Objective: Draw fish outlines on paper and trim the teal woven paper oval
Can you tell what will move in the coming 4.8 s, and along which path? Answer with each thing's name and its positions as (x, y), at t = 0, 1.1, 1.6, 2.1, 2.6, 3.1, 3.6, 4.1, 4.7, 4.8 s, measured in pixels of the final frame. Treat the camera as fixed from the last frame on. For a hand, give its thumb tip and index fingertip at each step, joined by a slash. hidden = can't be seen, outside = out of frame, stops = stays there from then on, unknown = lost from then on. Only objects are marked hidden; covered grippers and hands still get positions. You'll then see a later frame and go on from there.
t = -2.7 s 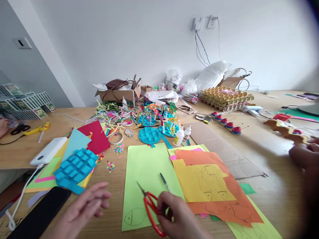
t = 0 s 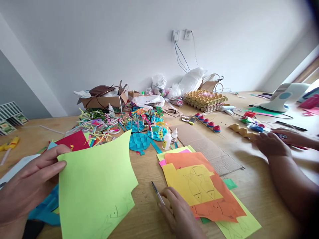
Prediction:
red-handled scissors: hidden hidden hidden hidden hidden (78, 233) (78, 233) outside outside (86, 236)
ballpoint pen: (159, 197) (164, 206) (164, 206) (164, 206) (164, 206) (164, 206) (164, 206) (159, 199) (160, 190) (160, 184)
light green sheet with fish outlines: hidden (154, 168) (201, 185) (206, 201) (200, 192) (198, 187) (193, 184) stops
right hand: (161, 203)/(158, 199) (167, 185)/(157, 174) (234, 191)/(224, 178) (238, 199)/(238, 202) (228, 189)/(226, 189) (225, 184)/(228, 183) (180, 206)/(180, 212) (161, 215)/(161, 224) (168, 198)/(162, 200) (168, 192)/(163, 194)

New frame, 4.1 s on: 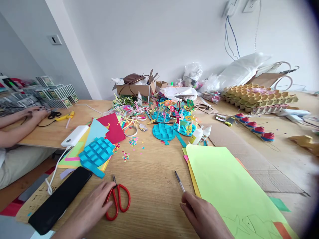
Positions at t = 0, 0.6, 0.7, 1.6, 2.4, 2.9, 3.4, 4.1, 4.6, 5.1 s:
red-handled scissors: (118, 197) (126, 195) (133, 190) (158, 169) (171, 187) (163, 187) (140, 166) (110, 141) stops
ballpoint pen: (182, 188) (183, 181) (183, 175) (188, 173) stops
left hand: (107, 200)/(117, 187) (117, 192)/(125, 186) (126, 189)/(133, 184) (159, 173)/(157, 162) (74, 163)/(73, 155) (79, 164)/(77, 158) (74, 163)/(75, 157) (72, 164)/(76, 155) (72, 162)/(75, 155) unknown
right hand: (185, 202)/(183, 209) (192, 190)/(185, 190) (192, 185)/(186, 186) (164, 186)/(164, 170) (167, 185)/(168, 189) (161, 191)/(163, 194) unknown

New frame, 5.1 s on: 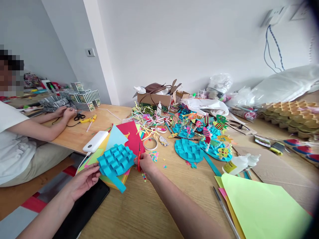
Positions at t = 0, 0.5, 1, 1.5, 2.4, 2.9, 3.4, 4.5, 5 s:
red-handled scissors: (139, 159) (206, 189) (250, 215) (246, 215) (244, 216) (248, 221) (250, 229) (257, 227) (252, 223)
teal woven paper oval: (116, 161) (144, 179) (204, 213) (199, 205) (200, 184) (200, 186) (196, 204) (200, 210) (194, 235)
right hand: (132, 158)/(132, 158) (192, 182)/(194, 186) (234, 208)/(233, 208) (231, 207)/(229, 208) (229, 205)/(226, 207) (235, 206)/(231, 209) (231, 215)/(229, 218) (240, 218)/(235, 219) (239, 225)/(233, 218)

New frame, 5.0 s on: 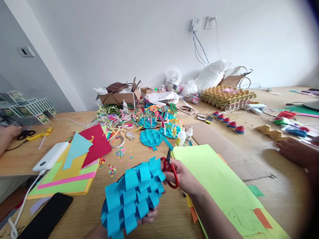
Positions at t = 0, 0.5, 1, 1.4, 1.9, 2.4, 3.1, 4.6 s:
red-handled scissors: (170, 171) (171, 179) (166, 190) (171, 182) (192, 179) (190, 185) (188, 193) (170, 188)
teal woven paper oval: (134, 196) (136, 180) (138, 167) (140, 165) (155, 170) (153, 176) (146, 179) (134, 176)
right hand: (161, 175)/(162, 173) (158, 176)/(161, 178) (151, 185)/(156, 185) (159, 176)/(163, 178) (177, 177)/(178, 180) (177, 181)/(180, 186) (172, 186)/(176, 192) (168, 185)/(167, 179)

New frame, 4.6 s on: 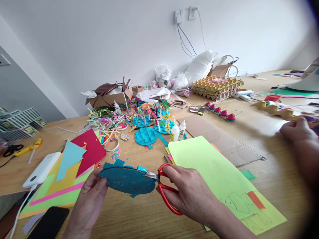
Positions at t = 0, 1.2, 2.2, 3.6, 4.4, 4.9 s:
red-handled scissors: (164, 186) (165, 190) (164, 194) (164, 196) (164, 195) (164, 198)
teal woven paper oval: (128, 179) (131, 183) (131, 185) (133, 190) stops
left hand: (105, 176)/(99, 168) (108, 176)/(107, 168) (107, 180)/(105, 171) (111, 185)/(110, 176) (112, 184)/(111, 176) (113, 185)/(113, 180)
right hand: (162, 184)/(161, 178) (162, 186)/(166, 192) (161, 191)/(167, 195) (160, 194)/(165, 195) (160, 192)/(167, 198) (159, 198)/(166, 200)

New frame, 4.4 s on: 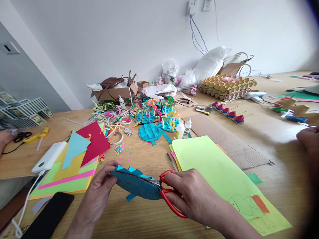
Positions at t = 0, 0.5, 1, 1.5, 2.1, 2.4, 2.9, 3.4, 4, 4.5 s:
red-handled scissors: (167, 191) (168, 194) (168, 195) (167, 194) (170, 195) (168, 195) stops
teal woven paper oval: (137, 183) (137, 185) (137, 186) (137, 186) (138, 187) (139, 188) stops
left hand: (117, 176)/(116, 168) (118, 177)/(118, 172) (117, 178)/(117, 172) (117, 176)/(118, 171) (118, 179)/(119, 174) (119, 180)/(121, 175) (120, 178)/(121, 174) (118, 179)/(121, 175) (121, 180)/(123, 180) (122, 181)/(123, 179)
right hand: (164, 187)/(170, 193) (163, 193)/(170, 195) (164, 194)/(171, 198) (164, 192)/(170, 197) (166, 195)/(172, 197) (164, 195)/(168, 195) (164, 196)/(171, 198) (164, 193)/(171, 198) (163, 196)/(170, 197) (165, 193)/(172, 198)

